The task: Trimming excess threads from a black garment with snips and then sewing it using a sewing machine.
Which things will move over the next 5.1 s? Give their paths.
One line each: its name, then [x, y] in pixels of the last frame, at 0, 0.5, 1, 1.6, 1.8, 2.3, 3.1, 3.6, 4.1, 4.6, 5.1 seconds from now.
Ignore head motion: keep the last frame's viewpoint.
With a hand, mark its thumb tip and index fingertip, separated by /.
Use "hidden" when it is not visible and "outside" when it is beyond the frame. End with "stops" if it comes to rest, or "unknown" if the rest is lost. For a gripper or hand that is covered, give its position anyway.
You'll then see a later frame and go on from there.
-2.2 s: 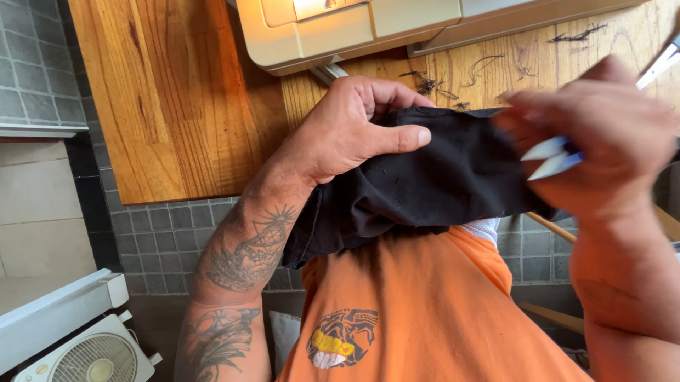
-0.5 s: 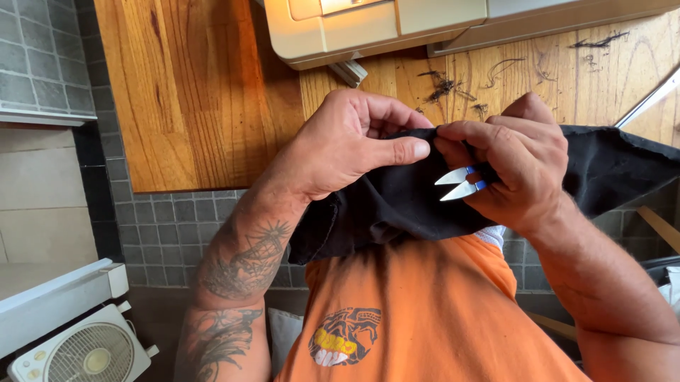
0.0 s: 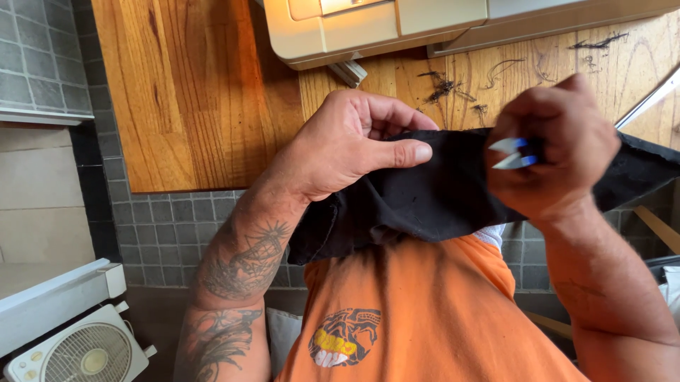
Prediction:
black garment: [425, 193] [413, 201] [425, 202] [426, 201] [425, 202] [423, 193] [435, 181] [421, 167] [431, 158] [498, 170] [493, 161]
blue thread snips: [526, 152] [473, 188] [505, 177] [498, 131] [495, 126] [501, 109] [525, 127] [580, 100] [608, 80] [635, 93] outside
left hand: [430, 155]/[436, 132] [433, 157]/[441, 129] [442, 161]/[451, 133] [439, 154]/[445, 128] [450, 149]/[444, 124] [454, 117]/[451, 102] [442, 123]/[440, 114] [385, 112]/[380, 122] [380, 103]/[375, 110] [487, 146]/[475, 89] [537, 115]/[540, 124]
right hand: [517, 133]/[506, 125] [453, 148]/[439, 127] [482, 134]/[473, 129] [448, 135]/[463, 124] [449, 130]/[457, 126] [446, 134]/[457, 96] [489, 141]/[486, 126] [541, 114]/[526, 126] [543, 117]/[536, 73] [562, 109]/[579, 139] [645, 77]/[624, 101]

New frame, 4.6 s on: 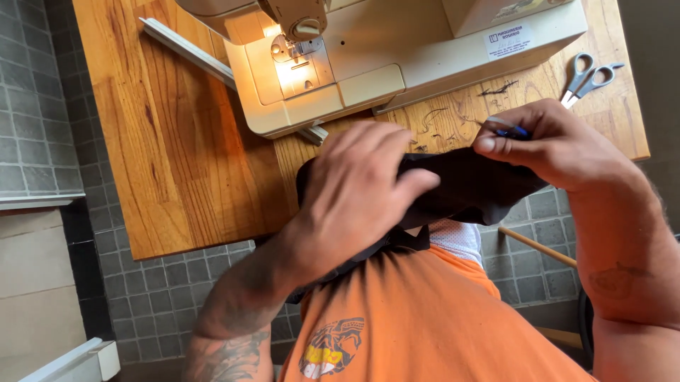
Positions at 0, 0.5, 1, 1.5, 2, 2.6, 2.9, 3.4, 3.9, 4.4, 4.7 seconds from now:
black garment: [441, 196] [435, 190] [432, 189] [429, 185] [427, 189] [452, 192] [451, 191] [445, 196] [427, 212] [401, 217] [389, 225]
blue thread snips: [514, 131] [570, 107] [525, 131] [495, 130] [514, 107] [596, 134] [602, 149] [591, 153] [608, 119] [608, 119] hidden
left hand: [426, 179]/[408, 139] [458, 152]/[464, 157] [460, 146]/[465, 132] [450, 128]/[452, 126] [436, 114]/[442, 116] [447, 164]/[443, 137] [435, 161]/[435, 159] [419, 171]/[416, 141] [424, 194]/[433, 171] [383, 213]/[387, 180] [335, 241]/[312, 230]
right hand: [476, 145]/[495, 164] [531, 114]/[524, 131] [514, 153]/[500, 127] [484, 145]/[486, 151] [505, 121]/[503, 122] [573, 127]/[577, 121] [580, 140]/[566, 143] [569, 139]/[578, 144] [592, 126]/[624, 98] [501, 185]/[500, 195] [550, 152]/[550, 156]

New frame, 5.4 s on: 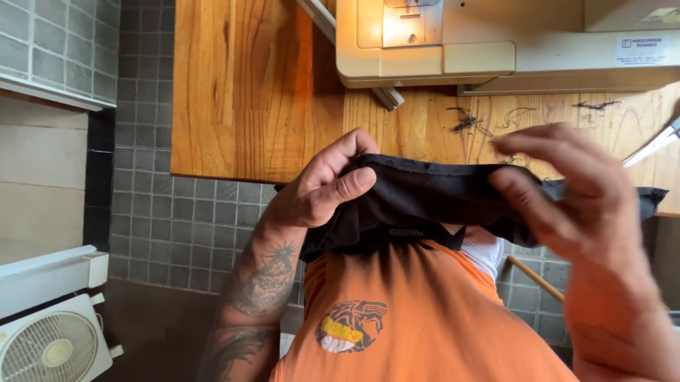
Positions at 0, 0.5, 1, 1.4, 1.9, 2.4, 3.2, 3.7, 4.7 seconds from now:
black garment: [425, 198] [410, 197] [424, 192] [410, 203] [413, 194] [413, 199] [422, 203] [407, 206] [415, 218]
left hand: [368, 176]/[368, 174] [371, 182]/[372, 180] [396, 180]/[393, 179] [403, 193]/[394, 185] [400, 189]/[410, 180] [399, 191]/[415, 183] [408, 194]/[412, 181] [406, 188]/[414, 181] [417, 167]/[416, 169]
right hand: [500, 177]/[496, 145] [555, 107]/[536, 137] [526, 126]/[510, 147] [428, 184]/[427, 172] [440, 190]/[445, 179] [465, 196]/[468, 191] [454, 206]/[459, 188] [429, 190]/[431, 191] [437, 192]/[468, 124]

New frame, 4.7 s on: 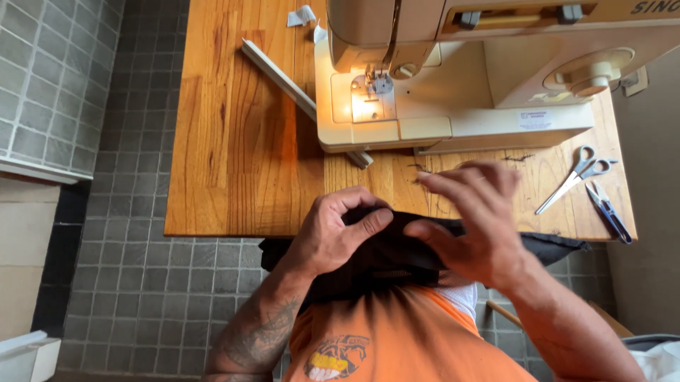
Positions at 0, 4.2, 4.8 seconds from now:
black garment: [393, 253] [335, 190] [335, 190]
left hand: [390, 213]/[389, 216] [337, 84]/[331, 103] unknown
right hand: [407, 231]/[422, 178] [426, 83]/[441, 91] unknown

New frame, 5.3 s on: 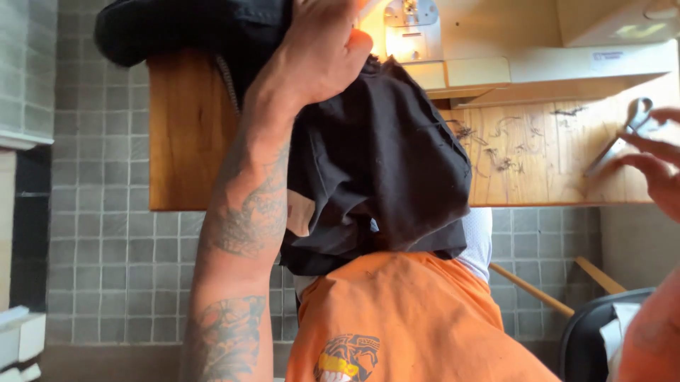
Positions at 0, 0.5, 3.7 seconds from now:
grey-handled scissors: [625, 133] [609, 148] [520, 145]
left hand: [348, 39]/[369, 4] [348, 32]/[326, 33] unknown
right hand: [643, 152]/[634, 145] [611, 143]/[609, 136] [545, 119]/[545, 110]

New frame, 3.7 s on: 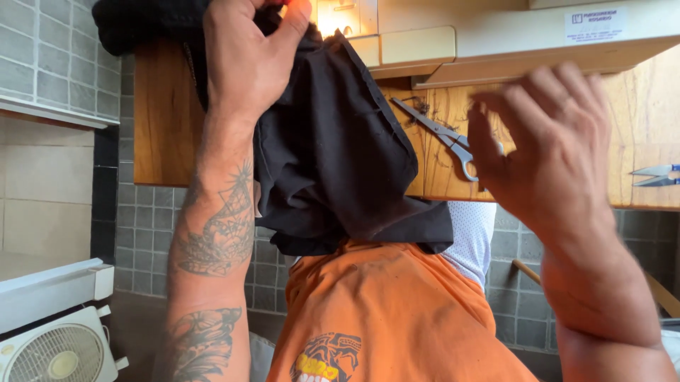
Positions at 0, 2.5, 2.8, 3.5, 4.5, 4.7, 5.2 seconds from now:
right hand: [475, 106]/[473, 96] outside outside outside [374, 10]/outside [371, 8]/outside [380, 13]/[398, 6]

